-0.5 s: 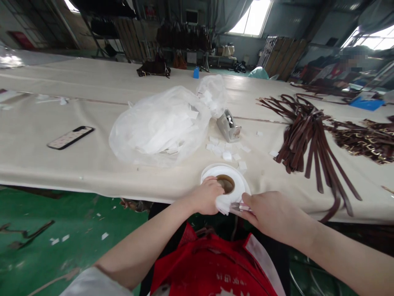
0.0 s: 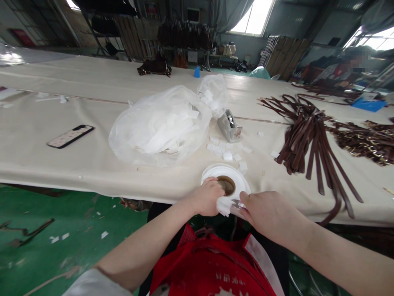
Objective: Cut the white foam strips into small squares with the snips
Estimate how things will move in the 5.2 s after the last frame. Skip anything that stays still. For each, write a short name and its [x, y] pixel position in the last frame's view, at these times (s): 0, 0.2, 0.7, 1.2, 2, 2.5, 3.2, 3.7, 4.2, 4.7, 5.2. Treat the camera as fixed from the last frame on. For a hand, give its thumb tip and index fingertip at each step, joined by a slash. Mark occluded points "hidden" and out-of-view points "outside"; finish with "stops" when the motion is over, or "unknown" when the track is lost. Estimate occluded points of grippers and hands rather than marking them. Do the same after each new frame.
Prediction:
snips with red cord: [239, 205] [237, 205] [239, 203] [240, 201] [232, 199] [235, 202] [239, 206] [263, 173] [270, 178] stops
large bundle of white foam strips: [238, 179] [238, 179] [234, 175] [236, 175] [236, 175] [234, 171] [235, 174] [228, 176] [223, 191] [229, 202] [223, 208]
brown cardboard roll core: [225, 186] [226, 186] [225, 185] [224, 183] [224, 185] [224, 182] [222, 181] [221, 185] [233, 202] [234, 209] [252, 191]
left hand: [220, 209]/[217, 206] [220, 209]/[218, 205] [218, 208]/[218, 204] [218, 207]/[217, 202] [217, 208]/[218, 204] [218, 207]/[222, 200] [217, 204]/[222, 185] [218, 186]/[217, 179] [229, 194]/[230, 182] [226, 198]/[228, 198] [204, 169]/[201, 168]
right hand: [242, 208]/[247, 206] [240, 207]/[244, 205] [233, 204]/[232, 203] [243, 204]/[249, 203] [235, 200]/[237, 199] [233, 198]/[233, 197] [243, 204]/[245, 204] [263, 170]/[264, 174] [243, 198]/[231, 185] [244, 205]/[229, 189] [263, 196]/[260, 187]

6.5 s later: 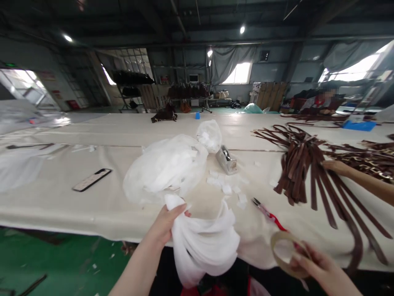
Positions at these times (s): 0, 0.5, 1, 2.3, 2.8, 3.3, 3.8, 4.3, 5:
large bundle of white foam strips: [203, 247] [201, 257] [185, 261] [144, 238] [134, 233] [125, 228] [148, 228] [125, 231] [139, 211]
small bunch of short white foam strips: hidden hidden hidden [221, 194] [168, 179] hidden hidden hidden hidden
large clear plastic bag of foam: [166, 169] [166, 169] [166, 169] [166, 169] [166, 169] [166, 169] [166, 169] [166, 169] [158, 163]
left hand: [187, 206]/[182, 203] [185, 208]/[184, 208] [180, 212]/[182, 209] [154, 229]/[164, 220] unknown

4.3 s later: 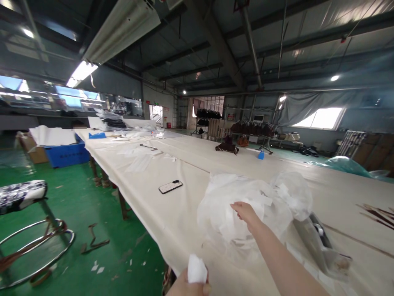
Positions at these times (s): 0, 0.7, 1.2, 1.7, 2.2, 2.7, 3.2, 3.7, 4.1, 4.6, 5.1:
large bundle of white foam strips: [197, 271] [210, 253] [203, 258] [198, 261] outside outside outside outside outside outside outside
left hand: [211, 290]/[206, 282] [227, 245]/[231, 225] [219, 226]/[217, 225] [211, 229]/[208, 223] [228, 272]/[229, 261] [285, 286]/[274, 270] outside outside/[389, 269] outside outside outside
right hand: [229, 203]/[233, 209] [239, 212]/[241, 198] [236, 218]/[238, 223] [250, 225]/[254, 218] [261, 288]/[253, 266] outside outside outside outside/[338, 291] outside outside

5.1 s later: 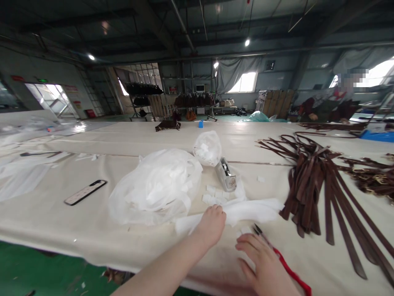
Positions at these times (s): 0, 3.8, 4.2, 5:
snips with red cord: [261, 234] [178, 207] [171, 221] [173, 181]
large bundle of white foam strips: [234, 214] [204, 224] stops
thin stack of white foam strips: hidden [144, 241] [140, 246] [137, 244]
left hand: [223, 222]/[223, 220] [131, 258]/[159, 240] [141, 245]/[161, 243] [125, 263]/[147, 256]
right hand: [243, 256]/[235, 250] [146, 215]/[159, 211] [143, 225]/[151, 206] [148, 192]/[161, 185]

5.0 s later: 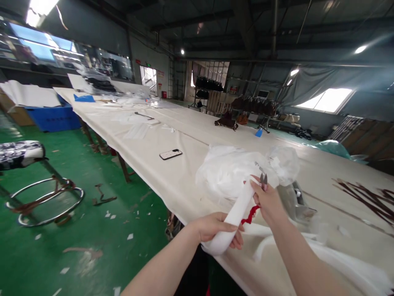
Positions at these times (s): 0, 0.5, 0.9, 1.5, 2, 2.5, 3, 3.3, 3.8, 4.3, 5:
snips with red cord: [263, 182] [252, 180] [253, 200] [231, 229] [228, 225] [224, 222] [221, 220] [222, 217] [222, 215] stops
thin stack of white foam strips: [234, 218] [218, 227] [214, 226] [214, 223] [211, 220] [209, 219] [207, 222] [208, 217] [208, 214] stops
left hand: [237, 229]/[243, 233] [223, 227]/[226, 235] [220, 217]/[222, 230] [221, 218]/[218, 223] [215, 217]/[215, 222] [216, 217]/[214, 211] [217, 214]/[213, 210] [216, 211]/[212, 210] [215, 207]/[212, 210] [214, 207]/[211, 211] [212, 205]/[210, 207]
right hand: [250, 182]/[250, 179] [241, 177]/[244, 180] [249, 201]/[245, 204] [230, 224]/[228, 238] [225, 219]/[223, 233] [221, 217]/[220, 231] [220, 216]/[218, 229] [221, 211]/[217, 225] [221, 210]/[217, 222] [221, 209]/[218, 220] [222, 210]/[220, 221]

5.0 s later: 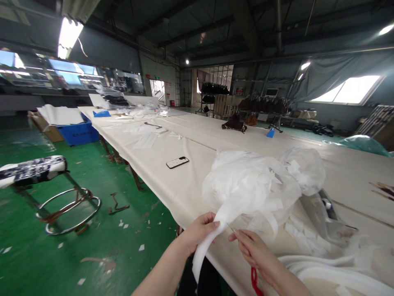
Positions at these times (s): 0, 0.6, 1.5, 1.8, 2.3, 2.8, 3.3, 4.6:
snips with red cord: [236, 234] [233, 233] [229, 230] [227, 227] [227, 224] [229, 222] [229, 204] [232, 212]
thin stack of white foam strips: [215, 230] [215, 230] [214, 230] [213, 229] [212, 225] [213, 222] [212, 208] [205, 210]
left hand: [221, 222]/[219, 224] [221, 223]/[220, 225] [222, 226]/[219, 232] [222, 224]/[219, 230] [222, 224]/[219, 227] [221, 218]/[218, 222] [225, 204]/[222, 206] [217, 199]/[213, 204]
right hand: [234, 229]/[232, 241] [232, 228]/[229, 241] [227, 225]/[227, 240] [227, 222]/[229, 238] [225, 219]/[227, 233] [226, 217]/[227, 231] [228, 201]/[229, 212] [232, 206]/[232, 220]

